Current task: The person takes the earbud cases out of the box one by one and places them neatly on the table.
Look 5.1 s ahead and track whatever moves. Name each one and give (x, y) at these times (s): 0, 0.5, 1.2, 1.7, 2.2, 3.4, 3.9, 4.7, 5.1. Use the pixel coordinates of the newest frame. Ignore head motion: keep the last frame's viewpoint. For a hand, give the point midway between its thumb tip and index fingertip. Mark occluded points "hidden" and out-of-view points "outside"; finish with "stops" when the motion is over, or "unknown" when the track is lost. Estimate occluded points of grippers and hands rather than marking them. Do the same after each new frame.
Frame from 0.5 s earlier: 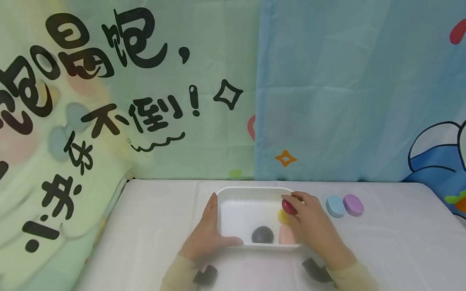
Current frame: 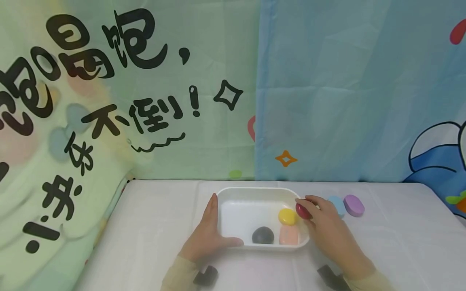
dark red round earbud case: (303, 211) (316, 215) (320, 224) (319, 229) (317, 231) hidden hidden hidden (325, 228)
right hand: (311, 207) (323, 211) (326, 218) (321, 220) (320, 222) (312, 208) (298, 205) (291, 215) (295, 218)

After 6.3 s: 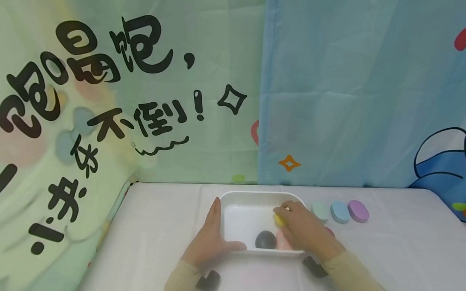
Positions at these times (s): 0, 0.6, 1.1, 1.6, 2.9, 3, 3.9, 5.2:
yellow round earbud case: (280, 219) (286, 214) (294, 214) (307, 215) (339, 229) (340, 230) (344, 235) hidden
right hand: (291, 213) (296, 208) (304, 209) (315, 209) (342, 223) (343, 224) (345, 228) (321, 217)

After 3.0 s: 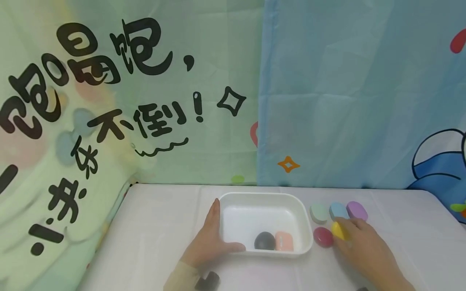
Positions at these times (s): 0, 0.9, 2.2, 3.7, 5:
yellow round earbud case: (339, 230) (343, 236) hidden (347, 236) (347, 236)
right hand: (341, 225) (344, 229) (320, 218) (290, 225) (291, 233)

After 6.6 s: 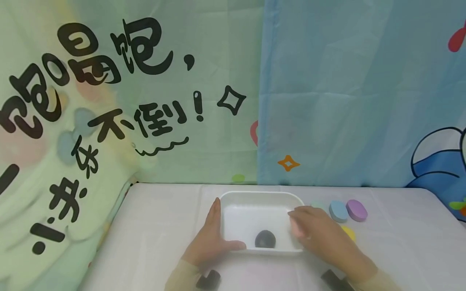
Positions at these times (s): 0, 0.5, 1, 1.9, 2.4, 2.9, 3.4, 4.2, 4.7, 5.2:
pink rectangular earbud case: (297, 229) (310, 230) (320, 235) (326, 254) (327, 261) (328, 262) (332, 256) stops
right hand: (305, 215) (316, 219) (320, 220) (323, 237) (324, 265) (323, 276) (323, 263) (310, 227) (289, 222) (274, 226)

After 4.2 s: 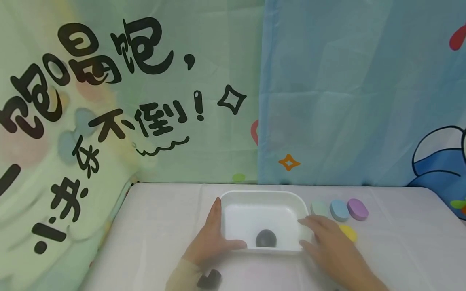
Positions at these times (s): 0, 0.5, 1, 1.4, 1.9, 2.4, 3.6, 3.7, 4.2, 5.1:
dark gray round earbud case: (267, 238) (267, 238) (267, 238) (267, 238) (263, 237) (263, 236) (270, 227) (272, 227) (284, 226) (315, 236)
right hand: (311, 226) (289, 221) (274, 225) (273, 230) (273, 235) (274, 235) (278, 222) (280, 221) (290, 220) (320, 230)

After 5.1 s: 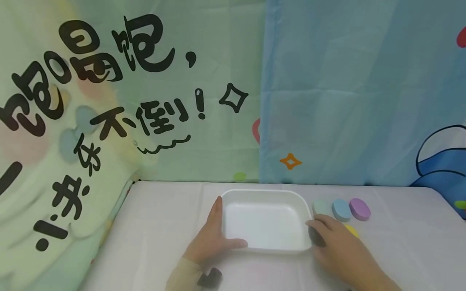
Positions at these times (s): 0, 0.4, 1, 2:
dark gray round earbud case: (317, 236) (332, 246) (351, 259) hidden
right hand: (322, 230) (330, 238) (345, 251) unknown

